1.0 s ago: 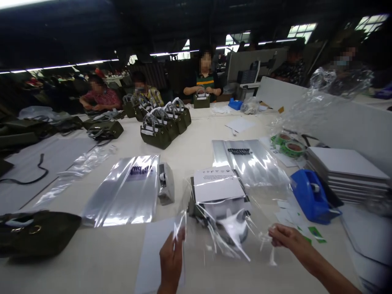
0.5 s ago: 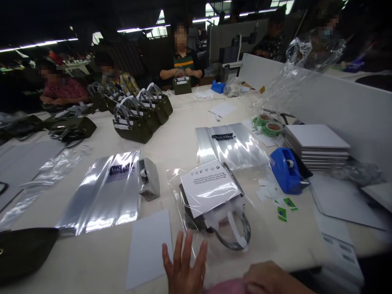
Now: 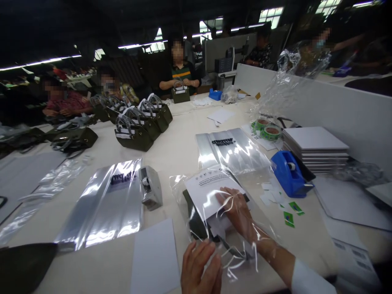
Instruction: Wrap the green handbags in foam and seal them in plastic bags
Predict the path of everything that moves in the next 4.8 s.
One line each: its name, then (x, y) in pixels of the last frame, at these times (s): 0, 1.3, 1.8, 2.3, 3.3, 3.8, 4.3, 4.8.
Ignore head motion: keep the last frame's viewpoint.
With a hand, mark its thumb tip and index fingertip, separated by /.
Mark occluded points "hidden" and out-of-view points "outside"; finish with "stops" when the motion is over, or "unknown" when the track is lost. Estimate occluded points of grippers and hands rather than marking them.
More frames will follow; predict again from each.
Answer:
green handbag in clear plastic bag with white card: (216, 209) (208, 199) (210, 200) (211, 198) (209, 195) (211, 193) (210, 185) (212, 184)
small green packet: (296, 207) (296, 207) (296, 207) (296, 207) (296, 207) (296, 207) (296, 207) (304, 203)
right hand: (226, 205)/(217, 196) (202, 224)/(198, 203) (235, 217)/(244, 201) (241, 213)/(240, 205) unknown

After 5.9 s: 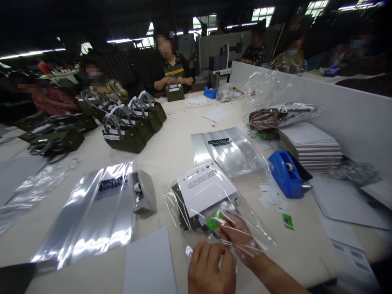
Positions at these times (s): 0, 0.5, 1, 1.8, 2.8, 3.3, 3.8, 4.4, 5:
green handbag in clear plastic bag with white card: (206, 200) (205, 203) (205, 202) (205, 200) (206, 199) (213, 204) (213, 207) (215, 205) (215, 203)
small green packet: (215, 220) (196, 173) (196, 173) (214, 178) stops
left hand: (226, 255)/(231, 262) (224, 263)/(237, 274) (225, 261)/(235, 265) (228, 260)/(228, 263) (248, 222)/(246, 201) (247, 249)/(250, 221) (252, 255)/(251, 224) (238, 239)/(241, 236) (228, 214)/(231, 207)
right hand: (217, 218)/(216, 225) (213, 208)/(210, 201) (195, 189)/(192, 178) (266, 260)/(262, 260) (277, 245)/(269, 236) (294, 272)/(288, 264) (276, 257)/(271, 258) (239, 209)/(238, 211) (234, 204)/(237, 207)

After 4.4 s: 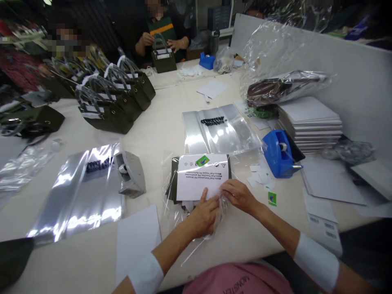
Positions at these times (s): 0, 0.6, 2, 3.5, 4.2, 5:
green handbag in clear plastic bag with white card: (201, 186) (200, 183) (201, 175) (200, 182) (192, 184) (194, 184)
left hand: (219, 218)/(222, 215) (211, 196)/(214, 189) (201, 186)/(209, 179) (197, 186)/(206, 179) (203, 192)/(204, 180) (198, 188)/(202, 181)
right hand: (223, 190)/(222, 192) (219, 185)/(221, 188) (224, 171)/(227, 172) (291, 177)/(292, 185) (199, 184)/(204, 184) (206, 183)/(209, 183)

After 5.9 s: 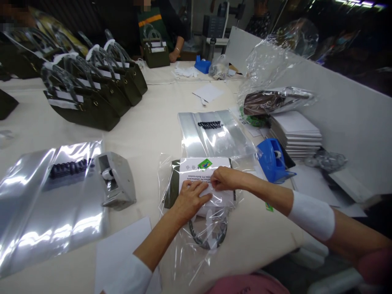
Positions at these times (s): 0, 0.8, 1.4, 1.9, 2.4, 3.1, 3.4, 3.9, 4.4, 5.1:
green handbag in clear plastic bag with white card: (203, 193) (202, 193) (203, 197) (199, 199) (199, 199) (197, 201) (197, 202) (201, 199) (202, 192) (199, 187)
left hand: (209, 200)/(212, 196) (210, 201)/(211, 200) (146, 215)/(153, 204) (153, 232)/(159, 239) (158, 247)/(156, 259) (173, 239)/(168, 229) (171, 251)/(177, 236) (188, 218)/(187, 217) (189, 200)/(187, 200) (188, 189)/(190, 187)
right hand: (219, 188)/(216, 188) (226, 184)/(220, 177) (200, 217)/(193, 200) (178, 225)/(167, 213) (176, 250)/(162, 235) (185, 250)/(173, 245) (192, 277)/(184, 248) (198, 212)/(195, 213) (196, 193)/(201, 202) (211, 196)/(206, 186)

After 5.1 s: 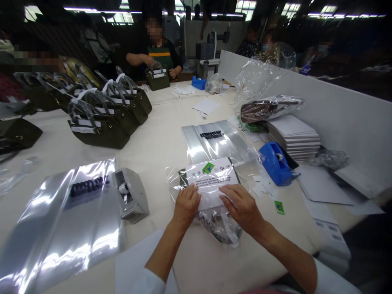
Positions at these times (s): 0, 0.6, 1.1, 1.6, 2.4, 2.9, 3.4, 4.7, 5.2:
green handbag in clear plastic bag with white card: (209, 193) (211, 192) (204, 190) (213, 193) (212, 198) (212, 197) (213, 196) (211, 192) (232, 219)
left hand: (199, 196)/(200, 194) (202, 193)/(202, 191) (195, 198)/(198, 192) (201, 192)/(200, 193) (199, 198)/(196, 198) (201, 199)/(197, 198) (200, 198)/(203, 191) (215, 229)/(223, 223) (217, 172)/(215, 176)
right hand: (221, 200)/(216, 191) (294, 160)/(291, 159) (297, 165)/(296, 168) unknown

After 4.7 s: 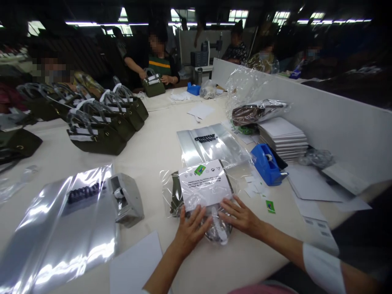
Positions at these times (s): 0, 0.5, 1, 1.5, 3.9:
green handbag in clear plastic bag with white card: (203, 194) (216, 216) (206, 200) (209, 201) (210, 196)
left hand: (205, 227)/(211, 221) (200, 173)/(201, 177) (180, 183)/(178, 179) (200, 228)/(183, 206) (265, 246)/(269, 236)
right hand: (233, 218)/(222, 216) (218, 173)/(221, 176) (235, 177)/(231, 173) (221, 172)/(216, 171) (289, 194)/(286, 192)

